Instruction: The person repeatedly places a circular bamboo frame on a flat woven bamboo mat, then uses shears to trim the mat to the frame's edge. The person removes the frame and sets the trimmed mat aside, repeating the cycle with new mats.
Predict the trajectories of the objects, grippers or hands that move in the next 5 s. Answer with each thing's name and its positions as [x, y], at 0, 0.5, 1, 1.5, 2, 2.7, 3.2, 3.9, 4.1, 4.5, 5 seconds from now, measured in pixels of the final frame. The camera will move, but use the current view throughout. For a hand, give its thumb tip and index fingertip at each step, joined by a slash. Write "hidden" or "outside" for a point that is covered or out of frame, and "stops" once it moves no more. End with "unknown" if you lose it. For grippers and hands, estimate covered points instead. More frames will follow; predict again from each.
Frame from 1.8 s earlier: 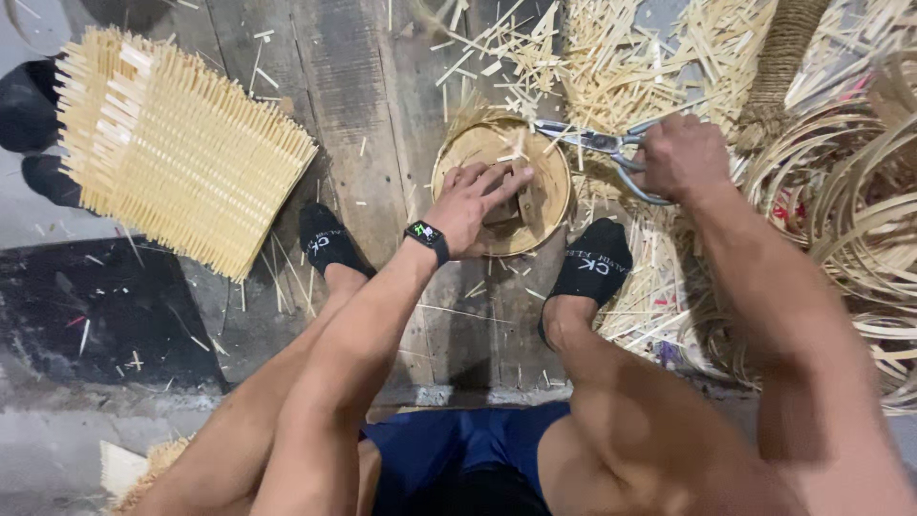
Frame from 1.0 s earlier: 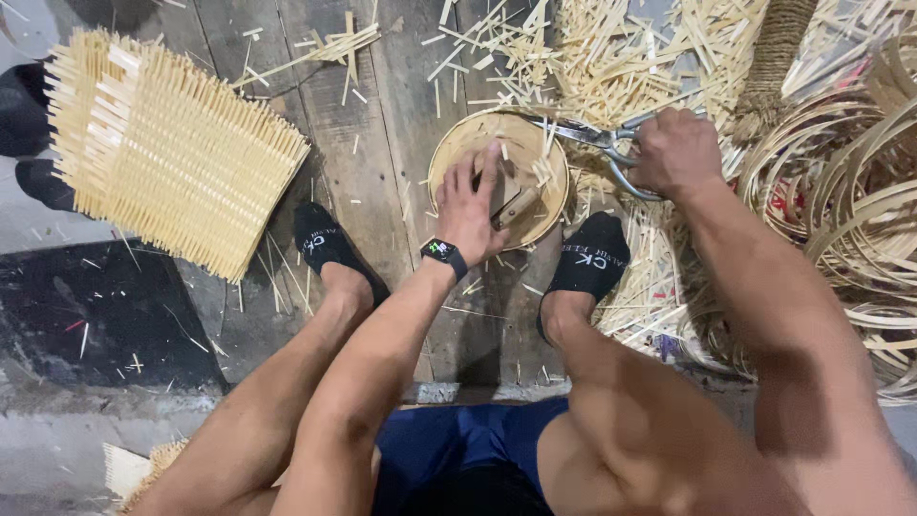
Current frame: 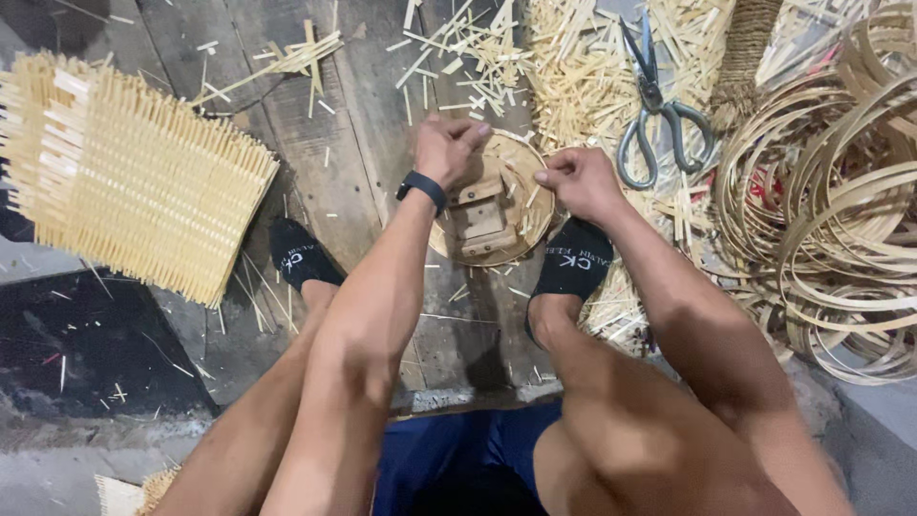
round wooden mold with block handle: [487, 201] [485, 198] [484, 200] [482, 168] [495, 152] [542, 155] [600, 144] [458, 151] [458, 152] hidden hidden
round woven bamboo tray: [486, 198] [483, 197] [483, 198] [484, 167] [469, 144] [449, 164] hidden hidden hidden hidden hidden
woven bamboo mat: [160, 186] [160, 186] [160, 186] [160, 186] [160, 186] [160, 186] [160, 186] [160, 186] [146, 168] [441, 147] [446, 160]
left hand: [486, 125]/[479, 118] [440, 126]/[439, 122] [427, 182]/[423, 181] [475, 224]/[478, 216] [452, 197]/[436, 162] [398, 177]/[392, 170] [416, 87]/[439, 103] [233, 192]/[173, 136] [219, 204]/[199, 181] [441, 243]/[457, 201] [386, 180]/[376, 167]
right hand: [538, 175]/[549, 165] [534, 181]/[544, 175] [540, 185]/[545, 183] [537, 195]/[536, 203] [499, 197]/[534, 132] [580, 180]/[559, 151] [633, 163]/[606, 134] [526, 160]/[506, 171] [533, 165]/[517, 178] [541, 141]/[535, 133] [521, 149]/[527, 135]

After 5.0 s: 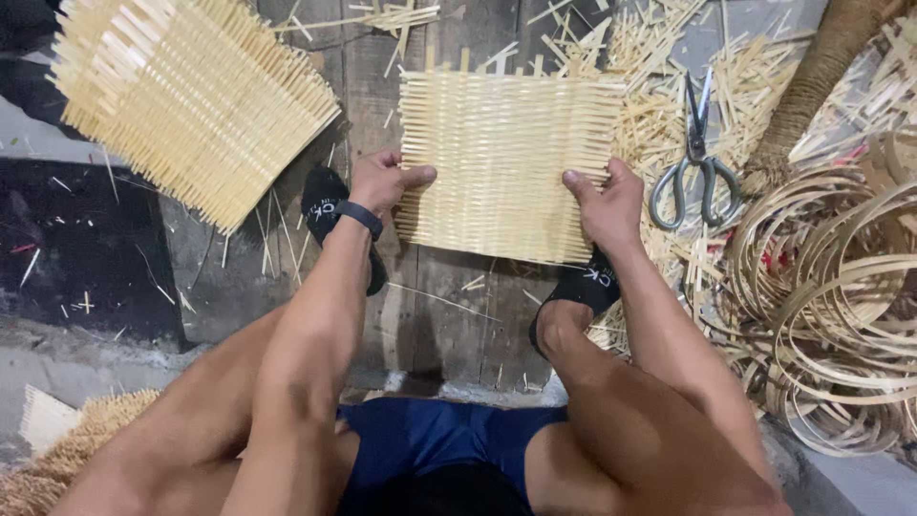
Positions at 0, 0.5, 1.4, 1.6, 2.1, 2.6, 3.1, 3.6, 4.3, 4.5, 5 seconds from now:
thin bamboo hoop: hidden hidden hidden hidden [916, 384] [614, 332] [573, 120] [531, 141] [509, 160] stops
left hand: [433, 170]/[425, 155] [483, 231]/[518, 198] [481, 241]/[496, 178] [480, 225]/[486, 171] [602, 205]/[602, 159] [540, 135]/[546, 228] [417, 86]/[455, 111] [432, 76]/[441, 108] [438, 154]/[434, 136] stops
right hand: [569, 174]/[577, 164] [569, 175]/[577, 164] [831, 338]/[872, 342] outside outside [554, 247]/[572, 241] [769, 123]/[692, 129] [658, 143]/[639, 139] [589, 162]/[596, 152] stops

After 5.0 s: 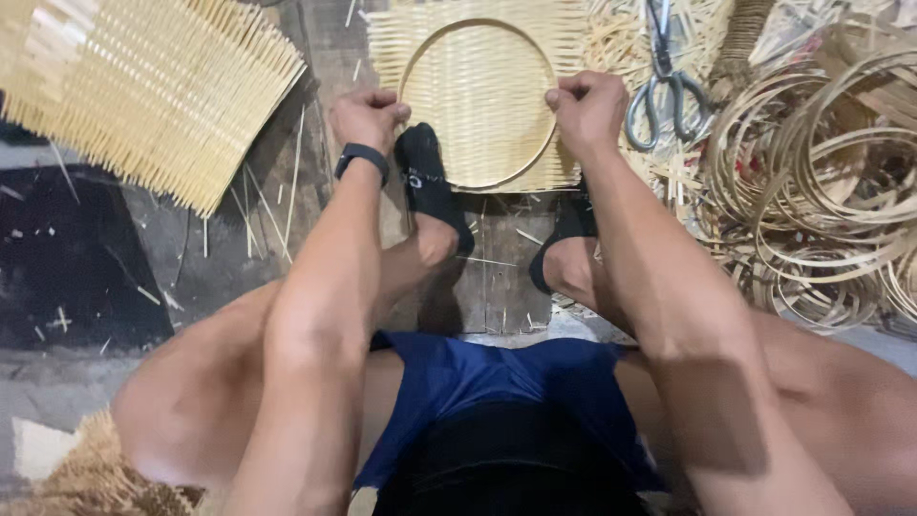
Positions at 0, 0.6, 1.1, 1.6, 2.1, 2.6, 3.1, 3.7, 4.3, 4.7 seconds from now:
round wooden mold with block handle: hidden hidden hidden hidden hidden hidden hidden hidden [507, 102] [483, 110]
woven bamboo mat: [477, 97] [477, 97] [485, 89] [487, 93] [482, 101] [483, 112] [476, 110] [469, 109] [541, 50] [492, 98]
thin bamboo hoop: [477, 103] [476, 109] [489, 108] [491, 113] [485, 120] [482, 126] [476, 121] [475, 119] [528, 52] [483, 110]
left hand: [405, 104]/[394, 92] [407, 106]/[396, 95] [477, 30]/[472, 23] [477, 35]/[474, 26] [475, 35]/[469, 55] [474, 31]/[463, 58] [431, 24]/[414, 6] [408, 58]/[417, 77] [500, 85]/[507, 60] [496, 169]/[469, 130]
right hand: [551, 91]/[560, 85] [542, 94]/[553, 81] [474, 177]/[448, 122] [462, 182]/[449, 131] [506, 39]/[502, 40] [507, 32]/[515, 69] [441, 22]/[455, 47] [418, 44]/[448, 46] [805, 104]/[810, 109] [626, 121]/[667, 88]

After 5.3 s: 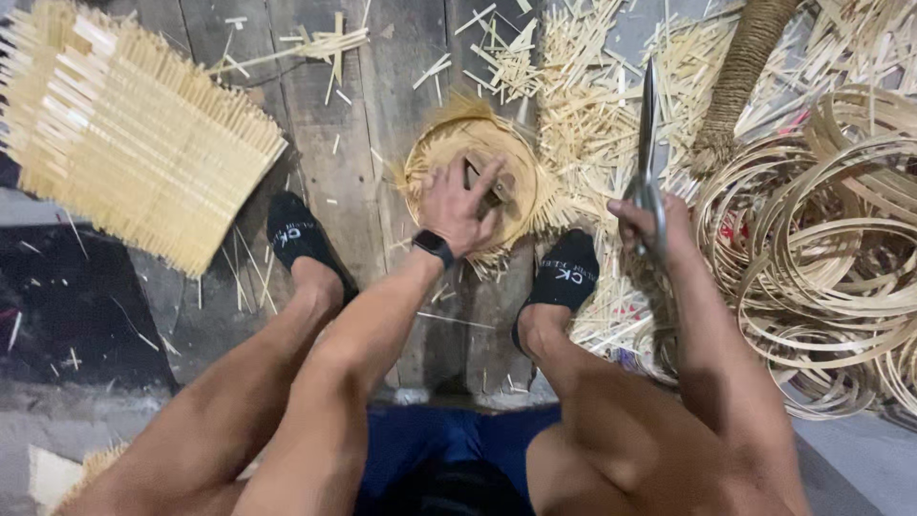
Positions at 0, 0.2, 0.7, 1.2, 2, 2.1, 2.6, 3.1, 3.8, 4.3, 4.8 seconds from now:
metal shears: [646, 175] [603, 196] [578, 162] [559, 155] [569, 158] [565, 159] [570, 142] [625, 202] [577, 162] [562, 160] [568, 167]
round wooden mold with block handle: [473, 182] [468, 181] [476, 184] [482, 193] [469, 185] [476, 185] [497, 200] [486, 184] [494, 200] [490, 196] [481, 196]
woven bamboo mat: [473, 178] [468, 178] [476, 182] [482, 193] [468, 185] [473, 185] [494, 200] [485, 184] [493, 199] [490, 195] [481, 194]
thin bamboo hoop: [473, 182] [468, 181] [476, 184] [482, 193] [469, 185] [476, 185] [497, 200] [486, 184] [494, 200] [490, 196] [481, 196]
left hand: [493, 212]/[501, 154] [494, 218]/[492, 155] [516, 217]/[486, 150] [503, 246]/[511, 175] [508, 218]/[452, 158] [513, 221]/[465, 155] [512, 252]/[514, 175] [501, 215]/[475, 152] [487, 236]/[516, 172] [518, 235]/[518, 166] [504, 240]/[527, 189]
right hand: [615, 204]/[623, 211] [586, 207]/[618, 197] [584, 175]/[611, 164] [580, 176]/[612, 157] [580, 185]/[610, 163] [573, 184]/[608, 157] [586, 184]/[620, 155] [609, 228]/[668, 211] [585, 182]/[628, 171] [586, 183]/[616, 166] [599, 182]/[615, 176]

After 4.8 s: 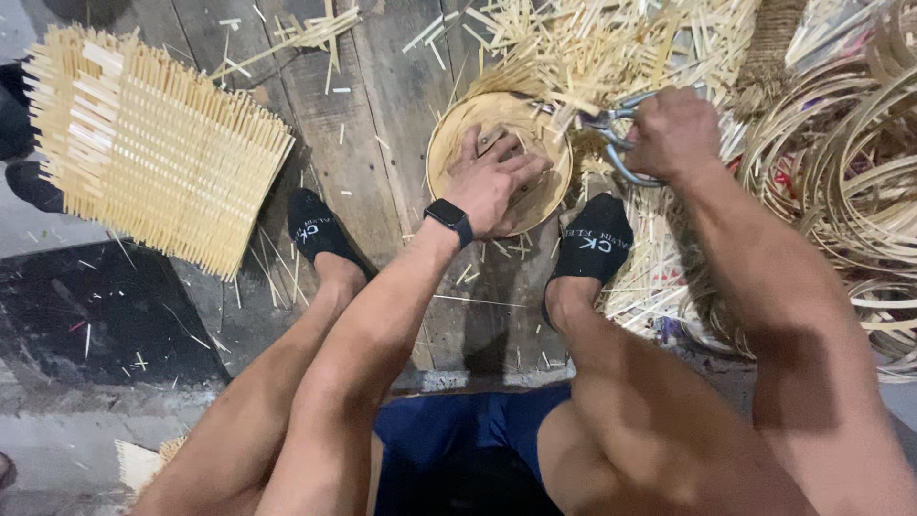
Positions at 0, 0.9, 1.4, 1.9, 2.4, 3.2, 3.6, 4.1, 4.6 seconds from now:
metal shears: [595, 120] [606, 125] [606, 113] [593, 125] [687, 93] [687, 84] stops
round wooden mold with block handle: [499, 163] [504, 164] [499, 171] [498, 174] [501, 185] [502, 183] [506, 181] [493, 166] [493, 136]
woven bamboo mat: [499, 162] [505, 164] [500, 171] [498, 174] [503, 182] [502, 180] [504, 180] [491, 164] [476, 135]
thin bamboo hoop: [499, 163] [505, 164] [500, 171] [498, 174] [503, 182] [502, 180] [504, 180] [491, 164] [479, 134]
left hand: [528, 209]/[548, 151] [534, 210]/[527, 136] [521, 219]/[536, 147] [512, 218]/[540, 158] [516, 117]/[500, 102] [442, 140]/[437, 153] [447, 164]/[438, 163] [490, 230]/[488, 216] [459, 211]/[450, 181]
right hand: [631, 133]/[649, 124] [614, 142]/[649, 132] [622, 142]/[663, 137] [625, 137]/[640, 133] [631, 144]/[685, 102] [561, 179]/[567, 178] [566, 171]/[569, 170] [553, 194]/[554, 200] [538, 179]/[574, 122]

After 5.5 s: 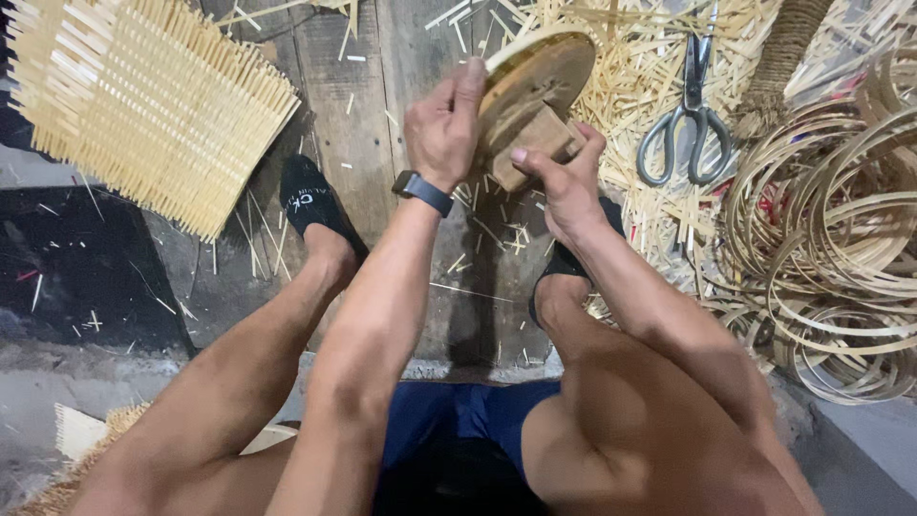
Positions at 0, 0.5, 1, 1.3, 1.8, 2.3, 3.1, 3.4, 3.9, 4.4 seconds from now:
round wooden mold with block handle: [533, 103] [636, 119] [657, 118] [614, 133] [476, 127] stops
woven bamboo mat: [519, 83] [448, 190] outside hidden hidden hidden hidden hidden hidden hidden
thin bamboo hoop: [521, 86] [448, 189] outside hidden hidden hidden hidden hidden hidden hidden
woven bamboo mat: [179, 118] [179, 118] [179, 118] [179, 118] [179, 118] [179, 118] [179, 118] [153, 84] [131, 76] [195, 85]
left hand: [474, 79]/[480, 79] [383, 175]/[382, 173] outside [465, 43]/[468, 61] [394, 47]/[362, 34] outside [251, 157]/[213, 114] [243, 156]/[187, 105] [197, 147]/[190, 125] [276, 144]/[264, 139]
right hand: [523, 156]/[571, 120] [668, 182]/[664, 132] [691, 191]/[691, 143] [659, 188]/[637, 149] [558, 156]/[535, 160] [573, 203]/[552, 210] [577, 181]/[564, 182] [580, 173]/[568, 176] [582, 170]/[570, 172] [586, 166]/[572, 167]

